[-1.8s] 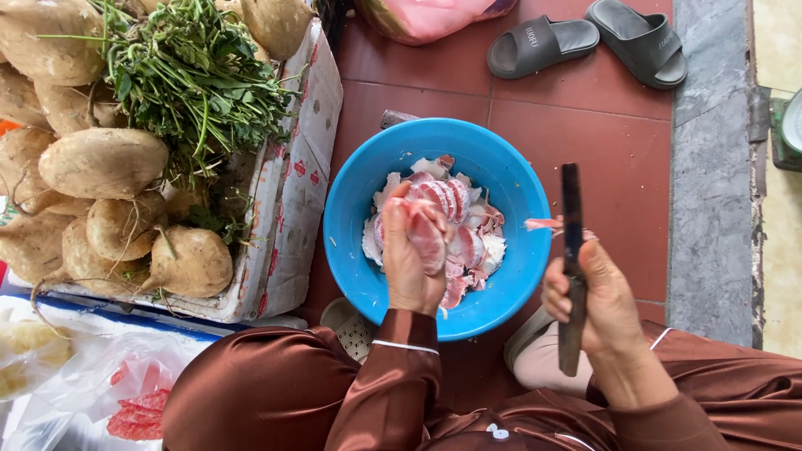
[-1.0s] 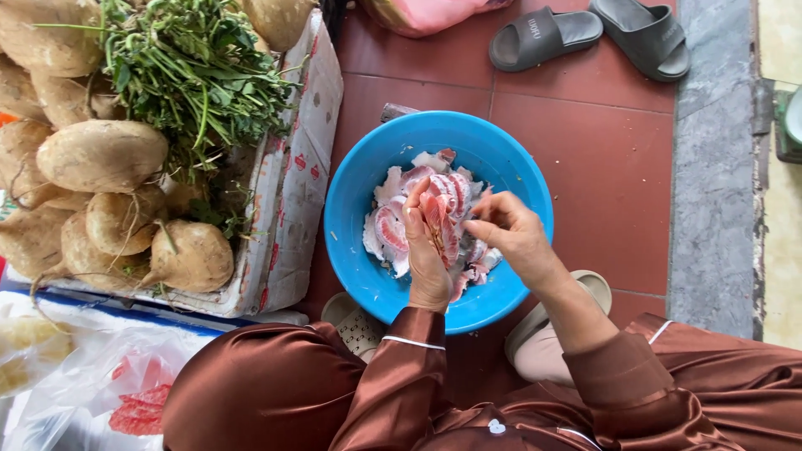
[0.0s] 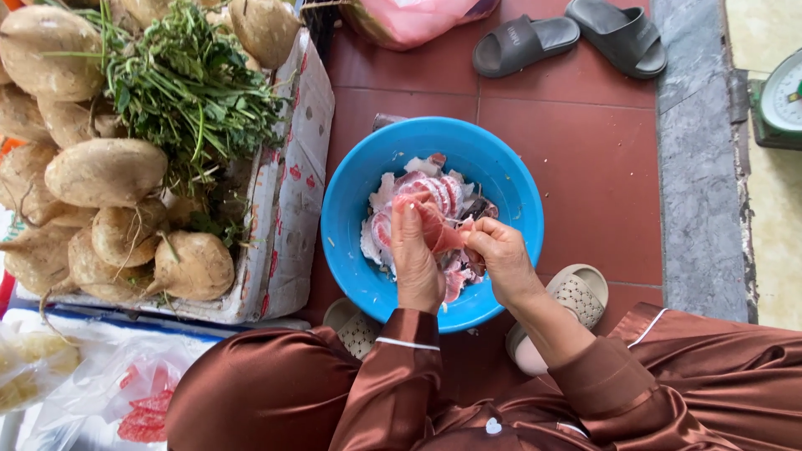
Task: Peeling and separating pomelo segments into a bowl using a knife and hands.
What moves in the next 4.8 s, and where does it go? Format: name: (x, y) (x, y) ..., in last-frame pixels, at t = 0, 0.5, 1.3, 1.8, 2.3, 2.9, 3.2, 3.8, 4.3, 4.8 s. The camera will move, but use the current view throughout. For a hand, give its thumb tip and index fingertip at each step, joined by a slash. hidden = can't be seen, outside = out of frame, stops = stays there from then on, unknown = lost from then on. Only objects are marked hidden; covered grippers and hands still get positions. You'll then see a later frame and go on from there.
pink pomelo segment: (429, 225) (428, 220) (438, 224) (434, 220) (427, 230) (433, 223) (424, 218) (430, 224) (447, 227) (436, 226)
left hand: (407, 206)/(422, 193) (420, 217)/(422, 193) (419, 205)/(429, 195) (451, 215)/(437, 206) (425, 222)/(410, 211) (432, 221)/(420, 204) (419, 217)/(407, 207) (419, 207)/(426, 204) (435, 209)/(449, 212) (419, 203)/(443, 197)
right hand: (466, 236)/(467, 244) (442, 237)/(447, 238) (454, 240)/(453, 242) (449, 245)/(462, 252) (455, 240)/(453, 238) (457, 246)/(456, 243) (467, 240)/(466, 241) (455, 251)/(458, 254) (482, 207)/(486, 218) (522, 185)/(524, 189)

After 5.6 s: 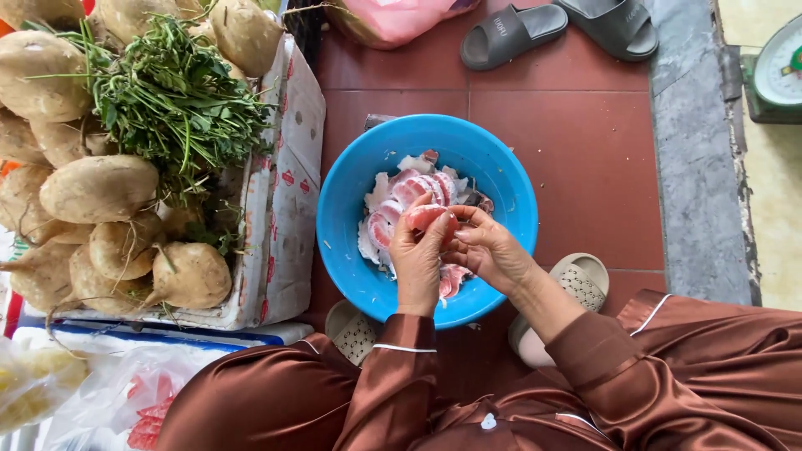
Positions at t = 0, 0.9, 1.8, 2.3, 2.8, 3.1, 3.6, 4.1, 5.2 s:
pink pomelo segment: (429, 220) (462, 238) (461, 249) (464, 251) (461, 252) (462, 240) (460, 250) (424, 234) (438, 232)
left hand: (450, 217)/(437, 203) (451, 223)/(445, 208) (450, 223)/(460, 207) (453, 225)/(460, 214) (445, 219)/(463, 203) (466, 232)/(462, 205) (441, 222)/(453, 213) (402, 212)/(409, 191) (434, 217)/(434, 207)
right hand: (460, 234)/(451, 208) (475, 209)/(474, 203) (488, 223)/(484, 220) (483, 232)/(476, 227) (472, 223)/(477, 223) (476, 225)/(482, 223) (485, 237)/(484, 234) (445, 256)/(448, 257) (481, 219)/(487, 232)

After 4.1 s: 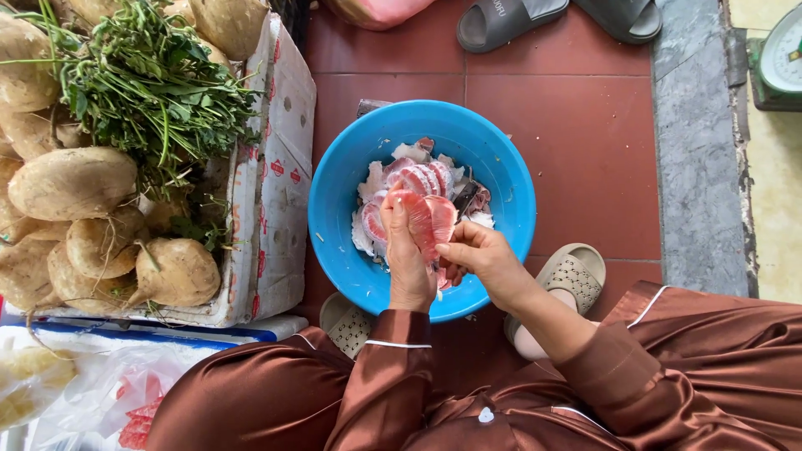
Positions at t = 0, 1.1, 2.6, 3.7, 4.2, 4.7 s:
pink pomelo segment: (419, 225) (433, 224) (433, 234) (437, 233) (437, 234) (431, 233)
left hand: (396, 203)/(403, 181) (429, 208)/(429, 197) (419, 212)/(425, 197) (422, 210)/(424, 195) (421, 212)/(422, 197) (411, 211)/(412, 196)
right hand: (440, 247)/(444, 248) (477, 210)/(484, 223) (448, 217)/(444, 212) (444, 227)/(444, 214) (444, 224)/(445, 216) (452, 224)/(451, 217)

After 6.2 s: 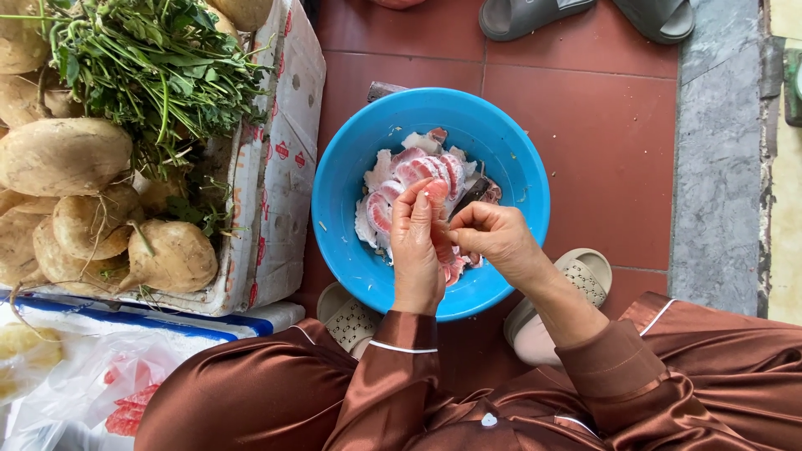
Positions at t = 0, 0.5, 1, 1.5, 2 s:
left hand: (423, 199)/(425, 184) (428, 198)/(430, 182) (422, 199)/(426, 183) (420, 195)/(424, 180) (405, 194)/(422, 182)
right hand: (453, 239)/(452, 231) (458, 236)/(455, 232) (459, 240)/(453, 235) (453, 246)/(452, 239) (462, 265)/(456, 243)

